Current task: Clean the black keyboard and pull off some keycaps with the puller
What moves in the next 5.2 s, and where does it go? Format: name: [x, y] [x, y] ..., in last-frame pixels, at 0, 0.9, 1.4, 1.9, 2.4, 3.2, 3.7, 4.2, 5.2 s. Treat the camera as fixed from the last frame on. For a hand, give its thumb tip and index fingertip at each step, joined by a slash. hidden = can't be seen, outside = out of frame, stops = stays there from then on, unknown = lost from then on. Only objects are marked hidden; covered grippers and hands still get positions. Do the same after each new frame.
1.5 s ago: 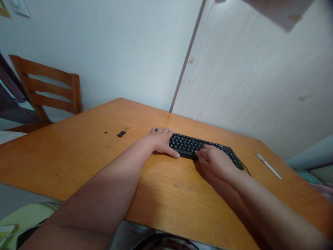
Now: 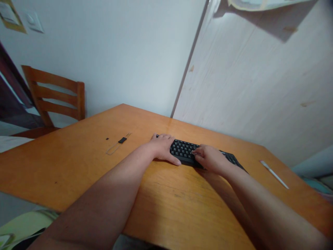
crumpled white wipe: [194, 152] [198, 161] [188, 141] [188, 147] [191, 150] [195, 161] [187, 142] [183, 146] [190, 157]
right hand: [197, 155]/[193, 156] [201, 162]/[196, 164] [189, 142]/[186, 142] [191, 150]/[188, 149] [194, 154]/[190, 152] [200, 165]/[197, 168] [189, 143]/[186, 144] [186, 148]/[184, 149] [195, 161]/[190, 162]

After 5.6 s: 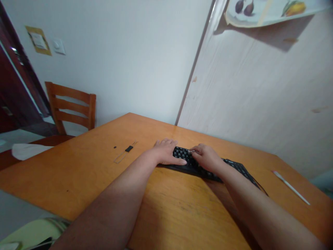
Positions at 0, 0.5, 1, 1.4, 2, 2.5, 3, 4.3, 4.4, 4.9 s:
crumpled white wipe: [191, 151] [186, 151] [189, 162] [193, 168] [187, 168] [193, 168] [204, 171] [177, 146] [177, 146] [180, 157]
left hand: [186, 164]/[178, 143] [178, 163]/[172, 141] [178, 166]/[173, 145] [178, 167]/[172, 145] [177, 166]/[172, 149] [178, 167]/[173, 149] unknown
right hand: [193, 153]/[189, 152] [188, 154]/[185, 154] [194, 167]/[191, 169] [199, 173]/[194, 174] [191, 173]/[188, 175] [198, 172]/[193, 173] [209, 176]/[204, 176] [179, 147]/[177, 147] [179, 148]/[177, 150] [183, 159]/[182, 162]

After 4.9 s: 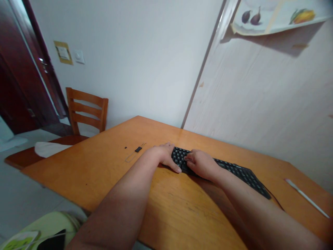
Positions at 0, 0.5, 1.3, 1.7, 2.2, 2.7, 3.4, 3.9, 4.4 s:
crumpled white wipe: [186, 159] [189, 160] [180, 152] [183, 161] [183, 150] [177, 151] [182, 164] [172, 145] [170, 151]
left hand: [178, 173]/[176, 150] [180, 163]/[177, 149] [168, 150]/[170, 152] [168, 150]/[170, 153] [169, 150]/[171, 152] [169, 150]/[170, 152] [168, 149]/[170, 152] [170, 143]/[171, 147] unknown
right hand: [189, 161]/[188, 164] [193, 162]/[188, 163] [183, 154]/[181, 156] [187, 163]/[185, 166] [184, 152]/[182, 153] [180, 153]/[178, 154] [186, 166]/[185, 170] [174, 146]/[173, 147] [171, 152]/[171, 153]

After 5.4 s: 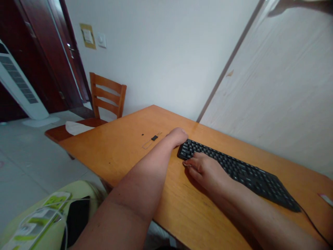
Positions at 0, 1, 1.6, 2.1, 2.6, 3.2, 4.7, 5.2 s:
crumpled white wipe: [185, 164] [193, 163] [202, 166] [194, 142] [188, 141] [191, 153] [185, 139] [183, 149]
right hand: [190, 167]/[185, 167] [197, 167]/[193, 165] [206, 170]/[204, 175] [198, 145]/[194, 146] [192, 145]/[189, 147] [195, 157]/[192, 160] [188, 141]/[186, 143] [186, 152]/[185, 156]

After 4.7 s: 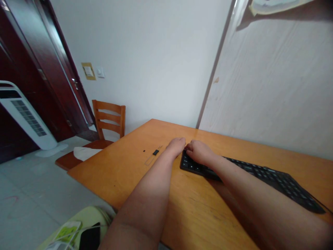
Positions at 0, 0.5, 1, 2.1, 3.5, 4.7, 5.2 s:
crumpled white wipe: [186, 149] [186, 159] [188, 168] [197, 154] [198, 150] [213, 171] [205, 150]
right hand: [189, 150]/[188, 152] [188, 162]/[189, 166] [192, 172]/[191, 175] [199, 156]/[196, 158] [201, 152]/[197, 152] [220, 175]/[216, 178] [208, 152]/[203, 153]

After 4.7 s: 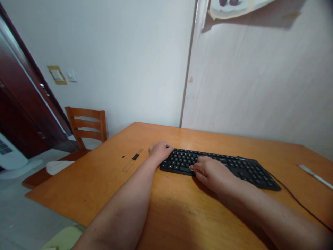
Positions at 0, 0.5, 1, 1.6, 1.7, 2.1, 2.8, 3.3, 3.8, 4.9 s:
crumpled white wipe: [191, 168] [184, 149] [183, 154] [188, 166] [190, 167] [188, 151] [190, 161] [197, 155] [199, 158] [193, 151]
left hand: [174, 147]/[171, 151] [173, 147]/[171, 150] [173, 147]/[170, 151] [173, 148]/[171, 151] [173, 147]/[170, 151] [173, 147]/[170, 152] [173, 147]/[170, 152] [172, 147]/[170, 152] [172, 146]/[170, 150] [192, 144]/[199, 145]
right hand: [197, 171]/[194, 175] [186, 150]/[183, 152] [186, 156]/[184, 158] [195, 170]/[193, 174] [196, 168]/[192, 172] [190, 152]/[187, 153] [196, 164]/[192, 167] [201, 158]/[196, 159] [203, 159]/[199, 162] [193, 154]/[186, 146]

